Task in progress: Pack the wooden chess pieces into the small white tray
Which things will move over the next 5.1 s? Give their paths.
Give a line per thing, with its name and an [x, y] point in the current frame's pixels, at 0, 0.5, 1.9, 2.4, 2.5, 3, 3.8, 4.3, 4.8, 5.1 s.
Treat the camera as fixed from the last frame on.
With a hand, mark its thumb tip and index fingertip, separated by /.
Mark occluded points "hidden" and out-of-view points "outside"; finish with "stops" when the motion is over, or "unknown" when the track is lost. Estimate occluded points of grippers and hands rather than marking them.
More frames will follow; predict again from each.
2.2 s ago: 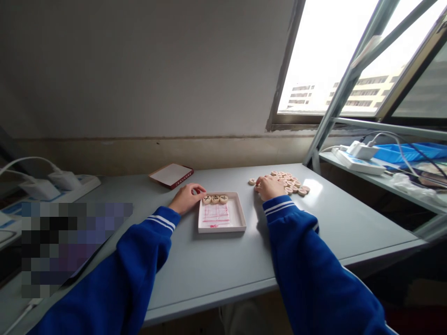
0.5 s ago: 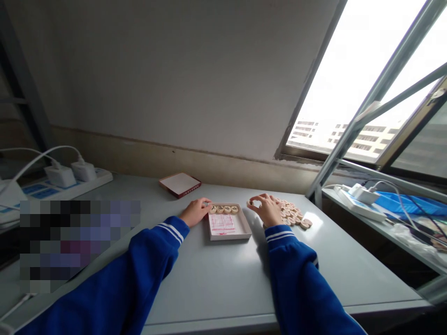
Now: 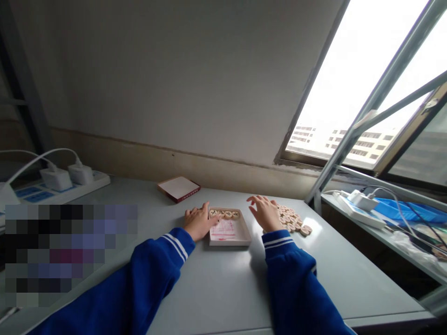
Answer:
round wooden chess piece: hidden [261, 214] [224, 220] stops
round wooden chess piece: hidden hidden [269, 222] [251, 215] [239, 216] [231, 220] stops
round wooden chess piece: hidden hidden hidden hidden hidden hidden [250, 215] [241, 217] [240, 221] [240, 221]
round wooden chess piece: hidden hidden hidden hidden hidden hidden hidden hidden [270, 218] [253, 214]
left hand: [220, 214]/[209, 203] [219, 221]/[213, 208] [220, 225]/[212, 208] [219, 226]/[212, 208] [217, 225]/[212, 208] [219, 225]/[212, 207] [216, 216]/[210, 201] [214, 216]/[211, 199] [212, 214]/[211, 221] [213, 215]/[211, 221]
right hand: [249, 207]/[246, 203] [265, 211]/[264, 213] [272, 232]/[268, 223] [250, 221]/[249, 216] [239, 221]/[237, 214] [229, 223]/[233, 224] [251, 219]/[250, 215] [242, 217]/[241, 216] [270, 218]/[272, 219] [252, 217]/[252, 215]

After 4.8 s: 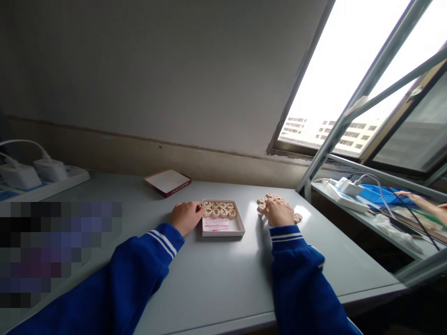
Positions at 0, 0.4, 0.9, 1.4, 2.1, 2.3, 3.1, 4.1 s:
round wooden chess piece: [261, 208] [245, 205] [209, 219] [208, 218] hidden hidden hidden hidden
round wooden chess piece: hidden hidden hidden [272, 217] [263, 224] [272, 226] [217, 221] hidden
left hand: [203, 207]/[202, 214] [204, 208]/[202, 215] [213, 210]/[197, 217] [212, 214]/[197, 218] [210, 212]/[198, 219] [211, 212]/[198, 219] [213, 213]/[199, 214] [220, 217]/[201, 209]
right hand: [262, 208]/[264, 209] [244, 208]/[244, 206] [240, 207]/[240, 203] [272, 222]/[271, 215] [263, 223]/[264, 217] [270, 227]/[271, 222] [221, 225]/[222, 227] [272, 205]/[268, 202]

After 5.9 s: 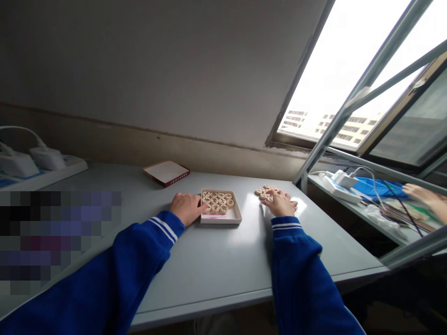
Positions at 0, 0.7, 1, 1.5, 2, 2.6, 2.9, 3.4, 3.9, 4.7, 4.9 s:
round wooden chess piece: [265, 198] [233, 212] [233, 211] [230, 211] [231, 207] stops
round wooden chess piece: hidden hidden hidden hidden hidden [248, 198] [229, 197] [208, 211] stops
round wooden chess piece: hidden hidden hidden hidden hidden hidden hidden hidden hidden [231, 197] [222, 209]
right hand: [263, 200]/[266, 194] [235, 216]/[233, 210] [236, 214]/[235, 206] [233, 213]/[237, 212] [250, 188]/[250, 190] [249, 198]/[251, 196] [228, 200]/[228, 194] [213, 214]/[212, 209] [235, 191]/[234, 193] [232, 202]/[231, 196] [225, 214]/[222, 206]

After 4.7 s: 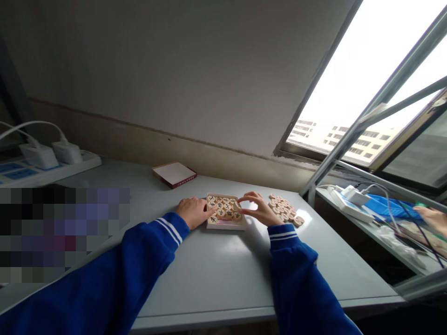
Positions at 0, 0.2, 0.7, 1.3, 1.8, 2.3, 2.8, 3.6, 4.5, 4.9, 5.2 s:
round wooden chess piece: [237, 205] [228, 216] [222, 219] stops
round wooden chess piece: hidden hidden hidden hidden [276, 218] [235, 217] [237, 219] [230, 222] stops
right hand: [238, 210]/[237, 203] [230, 222]/[227, 213] [227, 220]/[229, 219] [249, 202]/[247, 207] [275, 219]/[279, 217] [236, 219]/[236, 213] [237, 217]/[237, 214] [233, 223]/[235, 223] [238, 223]/[240, 219] [235, 215]/[238, 218] [234, 215]/[235, 225]

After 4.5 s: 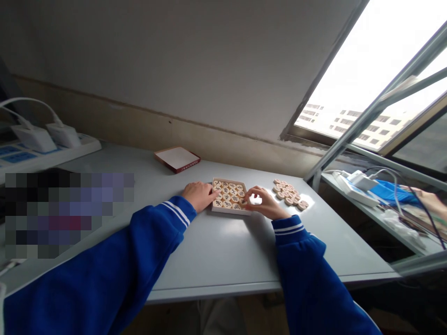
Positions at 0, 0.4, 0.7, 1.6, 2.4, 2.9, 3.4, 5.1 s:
round wooden chess piece: hidden hidden hidden hidden [275, 188] [219, 180] stops
round wooden chess piece: hidden hidden hidden hidden hidden hidden [272, 184] [226, 183]
left hand: [221, 189]/[209, 197] [220, 190]/[209, 196] [220, 189]/[209, 197] [220, 190]/[209, 196] [209, 173]/[207, 171] [212, 175]/[211, 169] [214, 177]/[217, 172] [214, 182]/[212, 186]
right hand: [244, 206]/[246, 203] [241, 199]/[243, 202] [240, 199]/[240, 208] [252, 201]/[250, 195] [276, 189]/[275, 188] [220, 180]/[220, 175] [273, 182]/[272, 181] [252, 187]/[250, 184]

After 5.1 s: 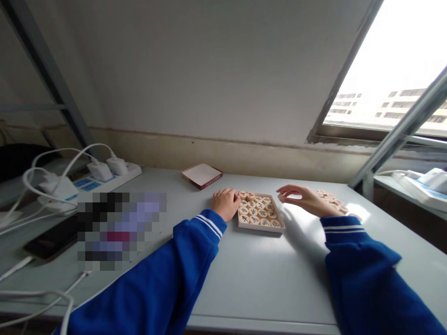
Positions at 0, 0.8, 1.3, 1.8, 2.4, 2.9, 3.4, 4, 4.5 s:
round wooden chess piece: [281, 196] [258, 197] stops
round wooden chess piece: hidden hidden hidden hidden [316, 208] [316, 208] [306, 204] [250, 195] [247, 201]
left hand: [237, 196]/[236, 200] [237, 196]/[235, 201] [236, 195]/[235, 201] [236, 196]/[235, 201] [237, 194]/[235, 201] [237, 194]/[235, 201] [238, 194]/[235, 201] [239, 195]/[236, 204] [247, 200]/[234, 206]
right hand: [280, 199]/[277, 195] [299, 195]/[299, 190] unknown

